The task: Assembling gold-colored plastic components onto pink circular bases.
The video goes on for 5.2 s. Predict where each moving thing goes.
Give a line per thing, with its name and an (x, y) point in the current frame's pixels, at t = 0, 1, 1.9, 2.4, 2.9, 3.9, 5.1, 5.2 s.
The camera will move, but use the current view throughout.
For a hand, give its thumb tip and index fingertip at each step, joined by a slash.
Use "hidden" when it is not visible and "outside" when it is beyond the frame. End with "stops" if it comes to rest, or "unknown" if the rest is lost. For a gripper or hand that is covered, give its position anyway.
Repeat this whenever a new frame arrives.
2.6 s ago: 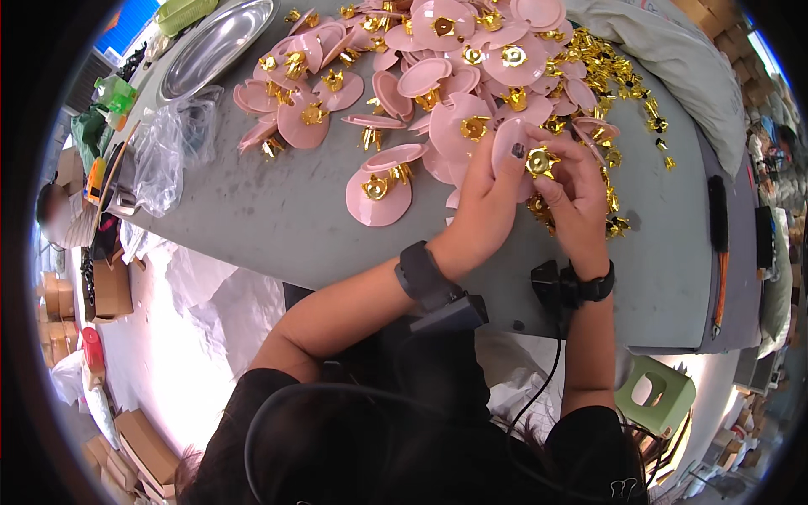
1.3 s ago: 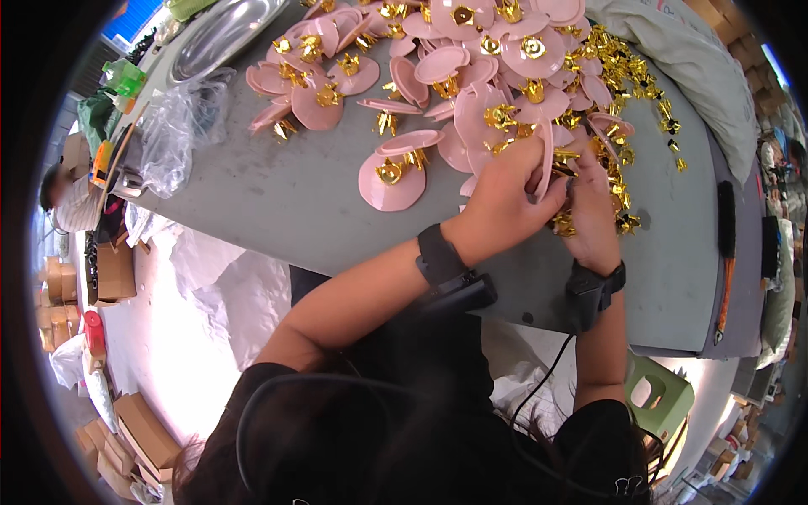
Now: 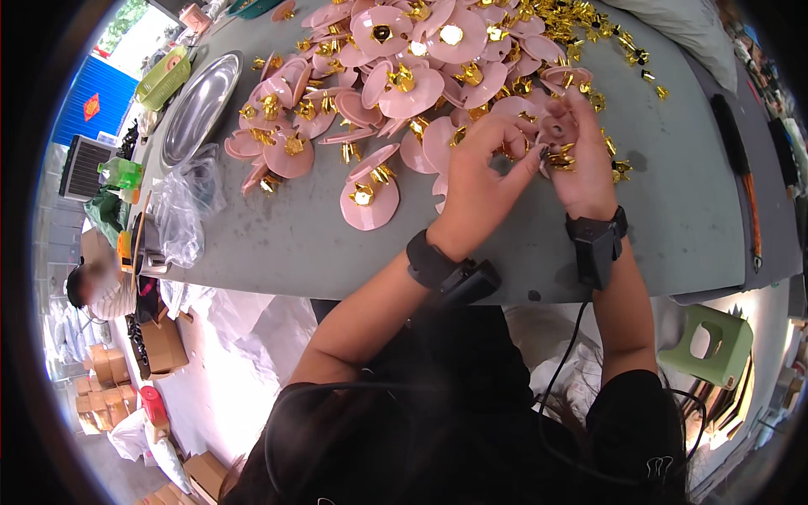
gold plastic flower-shaped cup: (559, 158) (548, 158) (550, 166) (550, 170) (524, 143) (534, 112) (504, 115) (503, 115)
left hand: (538, 156)/(520, 147) (548, 178)/(560, 135) (552, 184)/(558, 134) (552, 187)/(562, 144) (534, 165)/(520, 123) (475, 127)/(484, 124) (397, 47)/(380, 31) (397, 43)/(375, 26)
right hand: (576, 93)/(559, 98) (582, 91)/(527, 97) (592, 92)/(525, 91) (587, 94)/(523, 96) (525, 130)/(508, 95) (524, 130)/(527, 100) (490, 135)/(497, 100) (488, 135)/(495, 100)

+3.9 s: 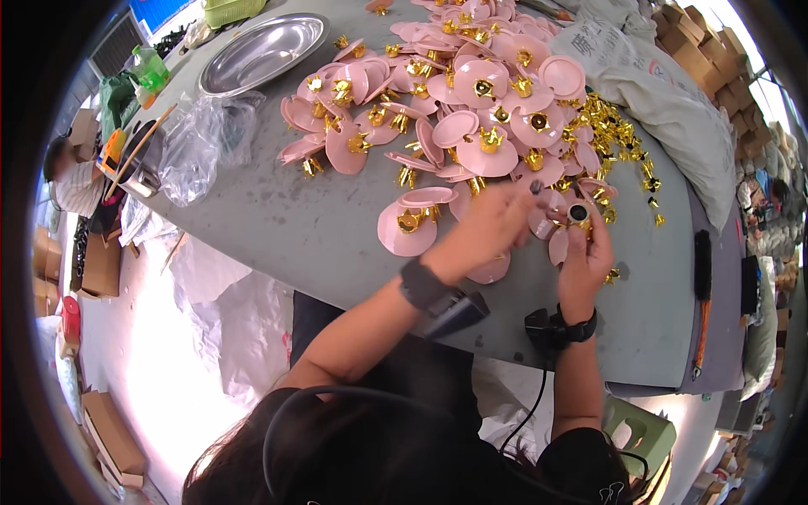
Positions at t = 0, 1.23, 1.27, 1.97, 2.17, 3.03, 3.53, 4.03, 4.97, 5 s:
gold plastic flower-shaped cup: (578, 215) (557, 208) (557, 208) (557, 210) (557, 214) (552, 224) (550, 226) (548, 234) (548, 242) (545, 242)
stack of pink circular bases: hidden hidden hidden (470, 90) (451, 96) (512, 138) (532, 189) (529, 195) (546, 199) (546, 199)
left hand: (535, 210)/(537, 207) (476, 99)/(466, 76) (479, 96)/(465, 70) (476, 103)/(479, 84) (474, 97)/(481, 86) (509, 150)/(513, 90) (531, 212)/(534, 160) (526, 218)/(530, 166) (529, 235)/(553, 197) (529, 234)/(553, 196)
right hand: (567, 226)/(576, 202) (542, 220)/(557, 194) (540, 219)/(555, 193) (541, 217)/(556, 194) (542, 221)/(557, 196) (534, 231)/(559, 208) (527, 236)/(551, 212) (526, 241)/(551, 217) (527, 242)/(547, 219) (529, 241)/(545, 219)

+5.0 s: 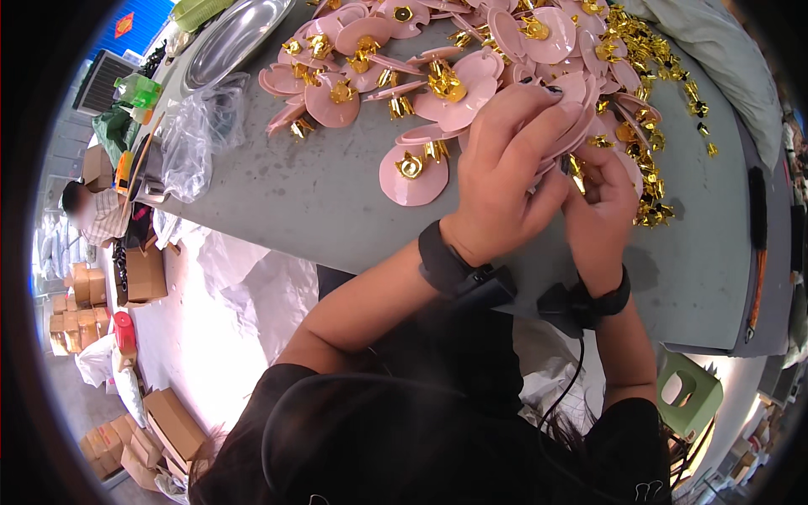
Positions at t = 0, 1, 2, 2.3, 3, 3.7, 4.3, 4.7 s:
gold plastic flower-shaped cup: (576, 173) (618, 120) (602, 113) (589, 101) outside (548, 10) (516, 82) (508, 81)
stack of pink circular bases: (564, 116) (537, 127) (479, 81) (497, 82) (504, 78) (510, 75) (491, 61) (478, 67)
chipped pink circular base: hidden (592, 126) (562, 76) outside (239, 41) stops
pink circular base: hidden hidden hidden hidden hidden hidden (499, 55) (479, 61)
left hand: (552, 165)/(569, 109) (558, 143)/(516, 71) (490, 82)/(448, 50) (504, 87)/(475, 54) (556, 125)/(538, 77) (521, 97)/(481, 54) (492, 102)/(467, 39) (476, 93)/(456, 43)
right hand: (555, 174)/(572, 144) (617, 130)/(610, 105) (560, 86)/(567, 78) (553, 82)/(553, 68) outside (541, 22)/(547, 3) (510, 99)/(501, 57) (508, 103)/(499, 58)

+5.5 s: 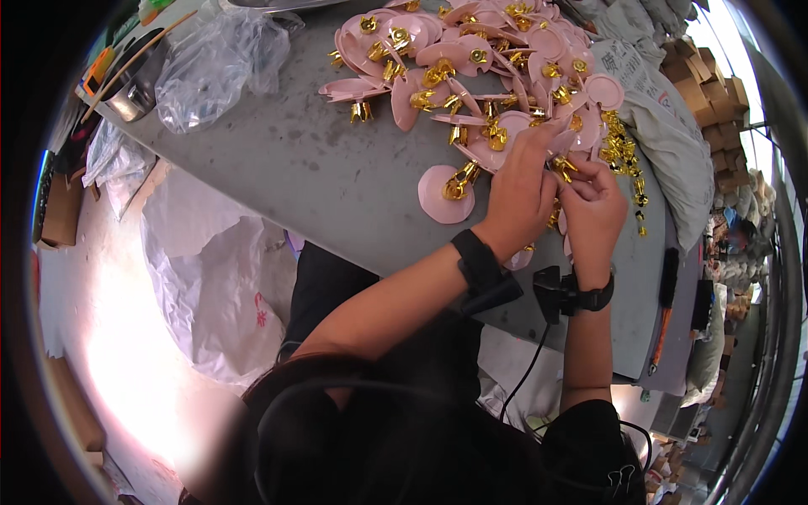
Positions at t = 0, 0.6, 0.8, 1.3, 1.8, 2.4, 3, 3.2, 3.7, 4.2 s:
gold plastic flower-shaped cup: (562, 167) (610, 159) (619, 94) hidden hidden hidden hidden hidden hidden hidden
stack of pink circular bases: (555, 144) (552, 152) (552, 147) (555, 145) (555, 148) (554, 155) (556, 164) (569, 175) (567, 183) (582, 190)
pink circular base: (562, 144) (588, 152) (602, 92) hidden hidden hidden hidden hidden hidden hidden
gold plastic flower-shaped cup: hidden hidden hidden hidden hidden hidden (617, 220) (595, 195) (586, 201) (581, 212)
pink circular base: hidden hidden hidden hidden hidden hidden (557, 160) (569, 171) (570, 177) (585, 185)
left hand: (546, 170)/(556, 122) (538, 148)/(531, 120) (542, 155)/(528, 117) (543, 147)/(536, 127) (547, 156)/(544, 133) (548, 161)/(545, 140) (549, 174)/(547, 149) (561, 190)/(559, 160) (561, 201)/(566, 163) (562, 206)/(589, 178)
right hand: (558, 177)/(569, 162) (597, 167)/(606, 147) (630, 119)/(633, 104) (581, 212)/(587, 199) (604, 200)/(615, 181) (600, 220)/(610, 219) (616, 223)/(621, 215) (608, 206)/(614, 194) (588, 211)/(596, 197) (583, 209)/(586, 193)

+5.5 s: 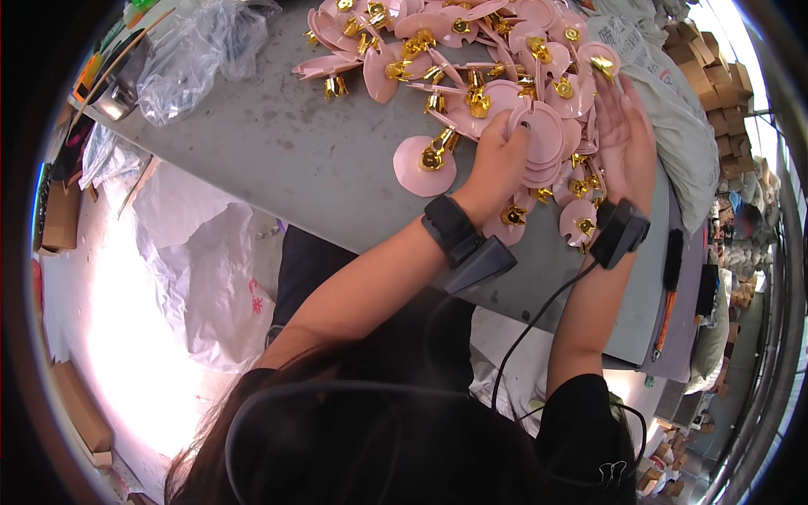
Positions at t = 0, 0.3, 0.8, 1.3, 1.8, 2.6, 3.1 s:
stack of pink circular bases: (542, 141) (555, 157) (552, 150) (538, 152) (527, 153) (539, 167) (557, 160)
gold plastic flower-shaped cup: hidden hidden hidden (604, 216) (606, 221) (557, 176) (574, 183)
left hand: (525, 128)/(536, 118) (538, 123)/(553, 128) (523, 115)/(558, 121) (523, 128)/(547, 118) (517, 103)/(553, 117) (548, 137)/(565, 124) (568, 182)/(576, 140)
right hand: (626, 101)/(618, 81) (608, 135)/(605, 125) (603, 210)/(606, 205) (607, 226)/(620, 220) (607, 230)/(615, 226) (552, 185)/(565, 163) (568, 196)/(569, 178)

